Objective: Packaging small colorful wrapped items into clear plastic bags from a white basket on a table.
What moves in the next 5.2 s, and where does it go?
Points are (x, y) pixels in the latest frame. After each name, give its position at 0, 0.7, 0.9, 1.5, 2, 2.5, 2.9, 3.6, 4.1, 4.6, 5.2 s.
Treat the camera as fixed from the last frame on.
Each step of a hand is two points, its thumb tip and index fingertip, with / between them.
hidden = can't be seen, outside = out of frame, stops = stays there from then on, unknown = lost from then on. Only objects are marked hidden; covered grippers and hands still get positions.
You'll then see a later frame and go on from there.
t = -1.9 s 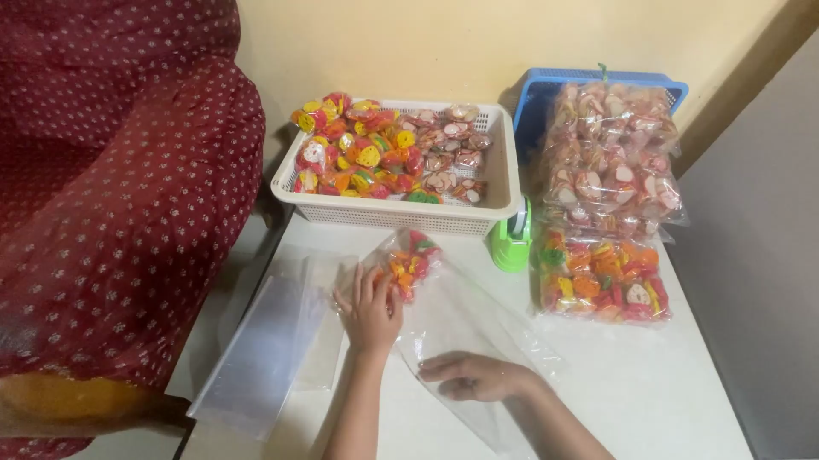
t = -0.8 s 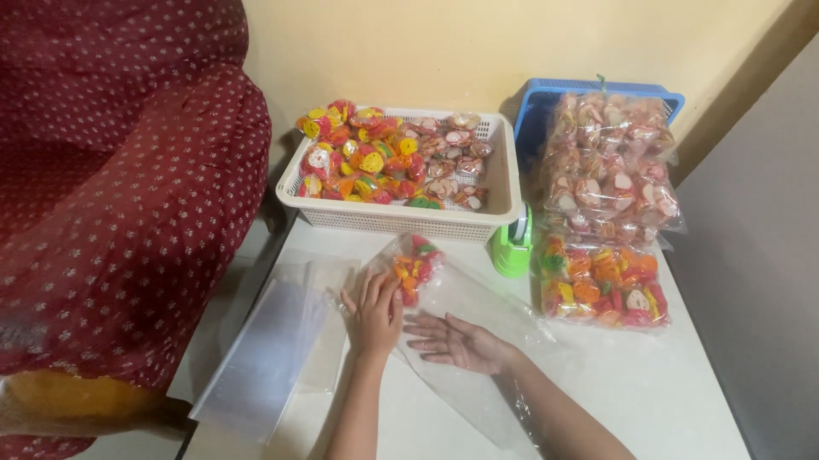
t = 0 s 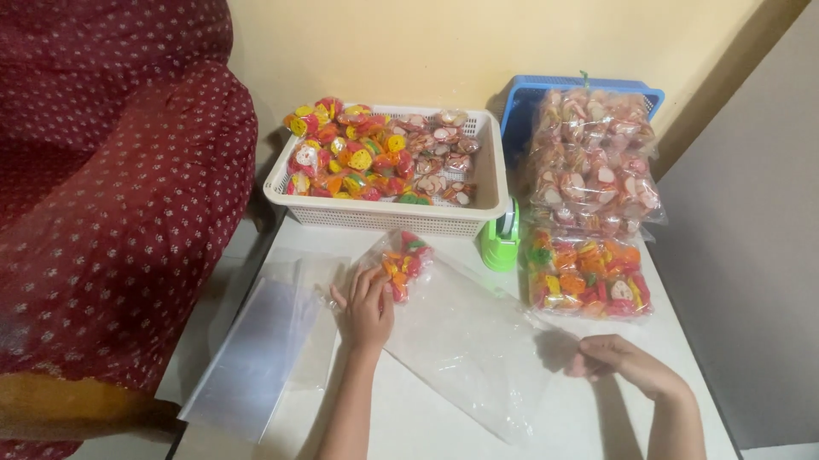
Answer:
large clear plastic bag: (458, 336) (449, 317) (449, 317) (449, 317) (449, 317) (449, 317) (446, 327) stops
colorful snack packet with white and green pieces: (411, 199) (411, 199) (411, 199) (431, 181) (448, 166) (608, 288) (594, 369) (523, 328) (481, 303) stops
left hand: (386, 289)/(391, 279) (402, 205)/(410, 198) (404, 196)/(413, 193) (409, 200)/(415, 197) (436, 171)/(447, 153) (569, 340)/(584, 313) (558, 336)/(570, 334) (560, 342)/(567, 340) (573, 342)/(570, 341) (470, 236)/(480, 227) (353, 192)/(356, 176)
right hand: (580, 345)/(573, 373) (452, 210)/(448, 211) (425, 193)/(425, 191) (413, 231)/(421, 199) (443, 177)/(449, 150) (601, 297)/(605, 284) (617, 370)/(605, 373) (547, 342)/(545, 352) (570, 355)/(559, 350) (512, 229)/(511, 230) (365, 193)/(364, 182)

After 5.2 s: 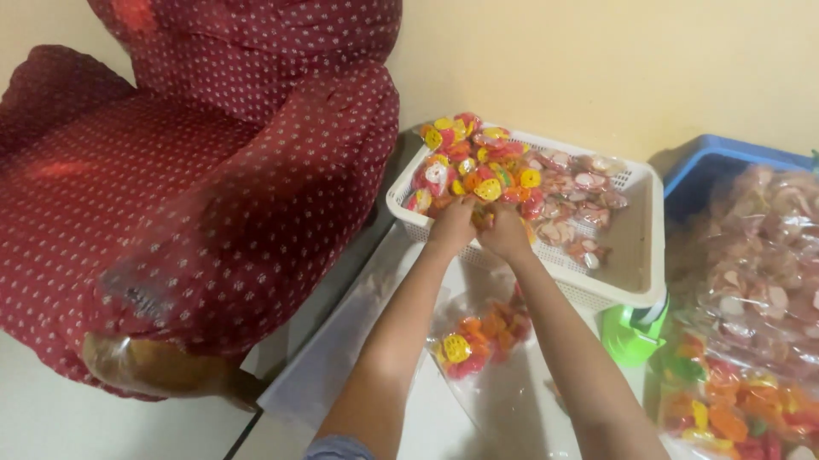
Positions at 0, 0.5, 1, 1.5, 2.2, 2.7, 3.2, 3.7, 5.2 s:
colorful snack packet with yellow wheel piece: hidden (482, 210) (525, 226) (723, 442) outside outside outside (612, 446) (563, 432)
left hand: (467, 220)/(474, 204) (468, 220)/(473, 206) (486, 261)/(496, 223) outside outside/(640, 459) outside/(638, 454) outside outside (531, 255)/(536, 252)
right hand: (479, 224)/(481, 212) (469, 227)/(480, 209) (536, 232)/(547, 214) outside/(750, 451) outside outside outside outside (620, 329)/(611, 325)

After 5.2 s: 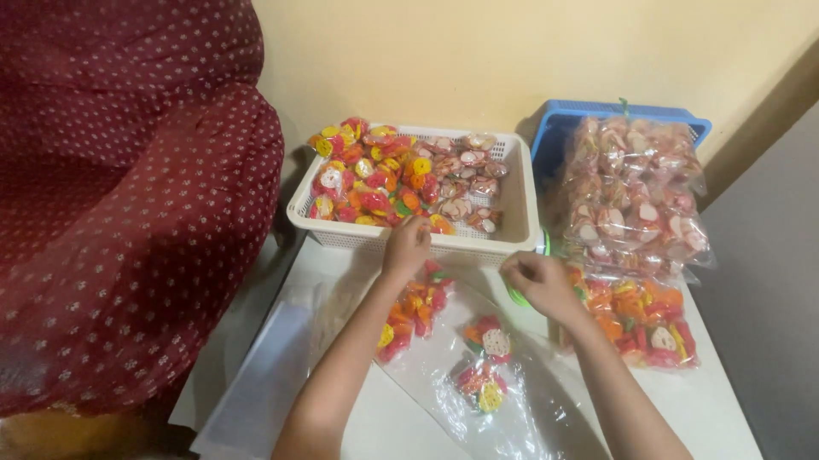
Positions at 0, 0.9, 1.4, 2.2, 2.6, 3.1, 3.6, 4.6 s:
colorful snack packet with orange and green pieces: (404, 203) (421, 206) (427, 208) (522, 319) (629, 389) (594, 439) (541, 373) (504, 335)
left hand: (428, 231)/(431, 228) (418, 209)/(415, 203) (432, 217)/(425, 200) (511, 340)/(505, 295) (548, 452)/(556, 414) (535, 419)/(544, 390) (556, 449)/(571, 421) (493, 382)/(502, 357)
right hand: (506, 274)/(499, 273) (416, 234)/(421, 226) (436, 217)/(435, 208) (534, 314)/(545, 292) (650, 386)/(664, 375) (607, 414)/(598, 405) (566, 386)/(583, 384) (530, 392)/(533, 362)

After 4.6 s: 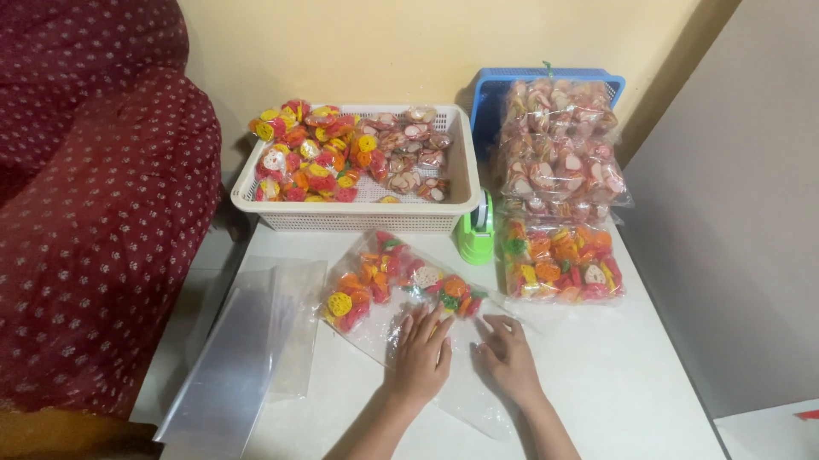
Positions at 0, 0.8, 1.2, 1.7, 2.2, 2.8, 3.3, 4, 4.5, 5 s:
colorful snack packet with yellow, orange and red pieces: (388, 199) (388, 199) (388, 199) (388, 199) (391, 201) (394, 202) (441, 186) (556, 311) (526, 369) (457, 322)
left hand: (447, 341)/(454, 316) (448, 341)/(455, 319) (437, 319)/(444, 304) (374, 204)/(384, 198) (382, 213)/(379, 207) (385, 219)/(392, 207) (394, 209)/(392, 182) (495, 364)/(501, 343) (489, 357)/(499, 329) (506, 382)/(517, 350)
right hand: (483, 345)/(484, 318) (503, 344)/(487, 334) (552, 323)/(539, 326) (435, 205)/(425, 204) (391, 221)/(401, 209) (387, 217)/(390, 206) (437, 200)/(452, 182) (558, 314)/(574, 300) (524, 358)/(512, 347) (477, 343)/(478, 324)

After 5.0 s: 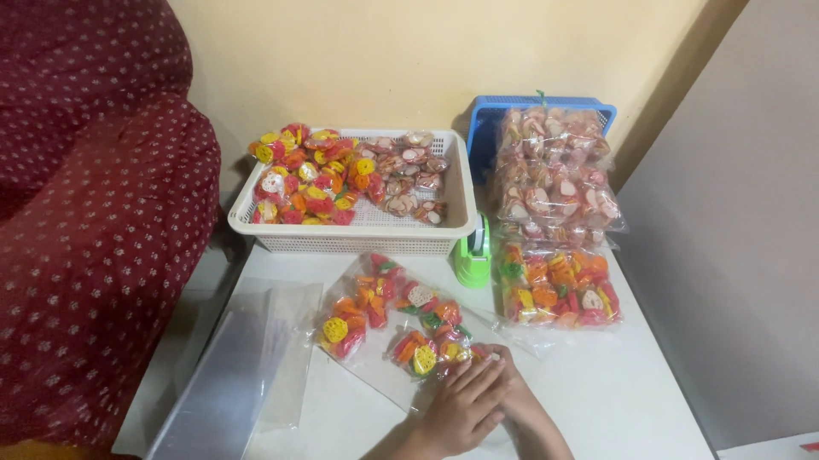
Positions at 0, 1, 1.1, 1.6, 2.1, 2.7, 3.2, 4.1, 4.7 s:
colorful snack packet with yellow, orange and red pieces: (453, 348) (415, 375) (413, 369) (417, 361) (417, 370) stops
colorful snack packet with red and yellow pieces: (339, 215) (339, 215) (339, 215) (339, 215) (339, 215) (339, 215) (335, 213) (347, 194) (521, 335)
left hand: (503, 412)/(514, 378) (481, 391)/(495, 373) (486, 394)/(499, 374) (480, 389)/(496, 371) (472, 373)/(484, 358) (418, 301)/(429, 300) (329, 222)/(329, 191) (335, 202)/(337, 199) (483, 378)/(482, 353)
right hand: (474, 370)/(475, 350) (467, 441)/(457, 433) (464, 452)/(455, 443) (457, 437)/(446, 429) (554, 345)/(548, 346) (503, 303)/(498, 314) (365, 213)/(362, 211) (355, 205)/(376, 174) (520, 327)/(530, 313)

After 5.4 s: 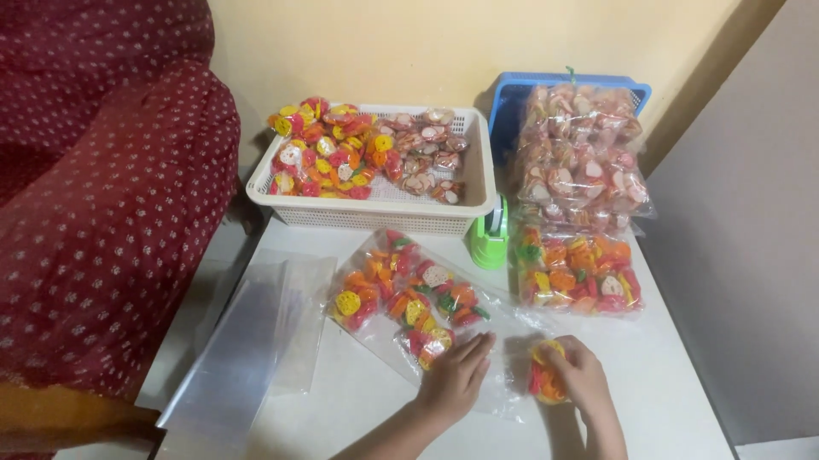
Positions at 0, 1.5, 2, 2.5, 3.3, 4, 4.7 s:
large clear plastic bag: (433, 319) (437, 325) (440, 323) (435, 323) (454, 335) (466, 343) (466, 344)
colorful snack packet with yellow wheel piece: (409, 308) hidden (402, 315) (407, 319) (421, 335) (416, 338) (405, 331)
colorful snack packet with red and yellow pieces: (549, 372) (479, 349) (456, 363) stops
left hand: (488, 359)/(494, 335) (416, 323)/(425, 300) (340, 311)/(335, 291) (335, 306)/(329, 289) (358, 292)/(364, 277) (369, 307)/(366, 288) (402, 310)/(387, 289)
right hand: (545, 345)/(542, 352) (485, 356)/(497, 334) (413, 336)/(407, 311) (411, 336)/(402, 307) (415, 348)/(431, 328) (414, 336)/(425, 313) (397, 353)/(405, 319)

